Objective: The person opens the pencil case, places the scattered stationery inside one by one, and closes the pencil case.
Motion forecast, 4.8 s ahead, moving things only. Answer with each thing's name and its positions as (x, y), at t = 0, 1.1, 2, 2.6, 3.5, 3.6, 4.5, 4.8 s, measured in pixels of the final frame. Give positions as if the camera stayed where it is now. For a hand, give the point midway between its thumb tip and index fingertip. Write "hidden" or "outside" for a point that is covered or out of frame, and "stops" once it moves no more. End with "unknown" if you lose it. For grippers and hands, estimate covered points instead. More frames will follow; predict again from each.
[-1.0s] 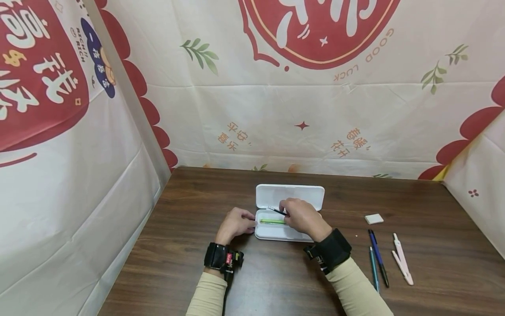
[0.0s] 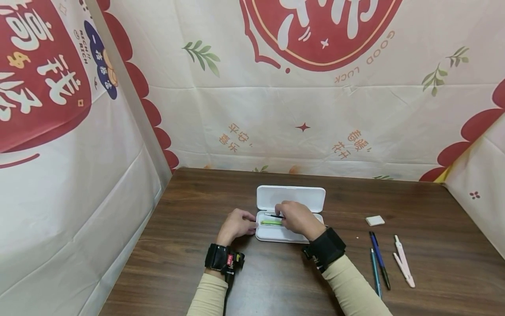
black pencil: (280, 217) (277, 219) (277, 221) (277, 221) (291, 222) stops
right hand: (288, 219) (286, 220) (286, 222) (288, 221) (294, 221) (297, 220) (319, 224) (323, 225)

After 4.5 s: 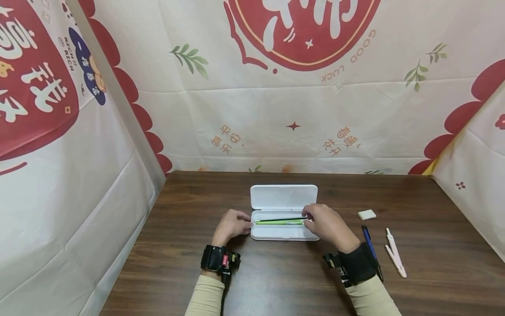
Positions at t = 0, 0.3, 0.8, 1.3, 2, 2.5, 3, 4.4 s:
right hand: (312, 220) (316, 222) (328, 223) (339, 228) (359, 234) (370, 240) (375, 246) (379, 255)

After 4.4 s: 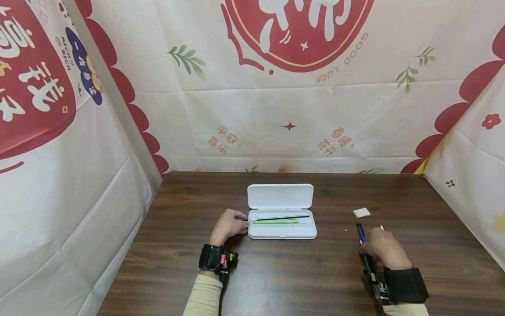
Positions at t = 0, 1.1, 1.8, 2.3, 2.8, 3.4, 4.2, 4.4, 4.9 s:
blue pen: (362, 237) (361, 236) (360, 233) (360, 232) (359, 231) (355, 229) (336, 221) (335, 220) (327, 217)
right hand: (374, 252) (375, 245) (373, 239) (372, 237) (370, 236) (366, 235) (348, 226) (345, 225) (337, 222)

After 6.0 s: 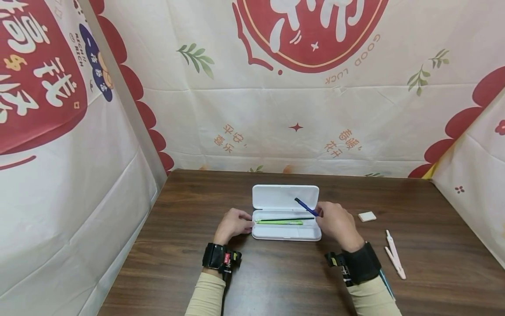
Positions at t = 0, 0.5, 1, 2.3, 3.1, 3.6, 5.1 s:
blue pen: (316, 214) (307, 213) (301, 212) (287, 213) (284, 215) stops
right hand: (325, 218) (316, 216) (309, 215) (296, 216) stops

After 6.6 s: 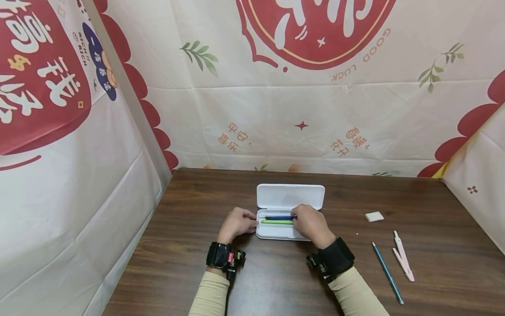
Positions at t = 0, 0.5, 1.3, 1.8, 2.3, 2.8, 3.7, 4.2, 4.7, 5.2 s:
right hand: (301, 221) (302, 221) (307, 217) (317, 218) (326, 219) (335, 223) (354, 228) (363, 230) (365, 234) (370, 238)

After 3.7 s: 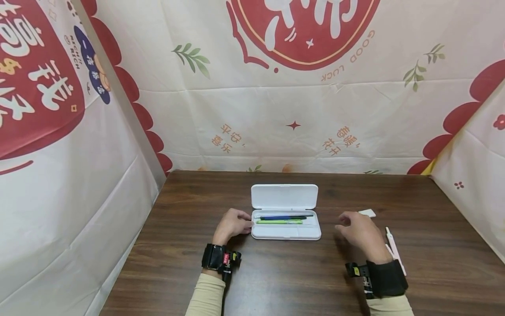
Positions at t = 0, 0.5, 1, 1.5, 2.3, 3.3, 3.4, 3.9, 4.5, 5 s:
teal pencil: (375, 262) (375, 262) (375, 262) (375, 262) (372, 244) (369, 254) (369, 253) (368, 245) (367, 240) (363, 238)
right hand: (346, 225) (355, 226) (358, 230) (363, 234) (377, 246) (376, 244) (375, 243) (373, 239) (372, 231) (370, 227)

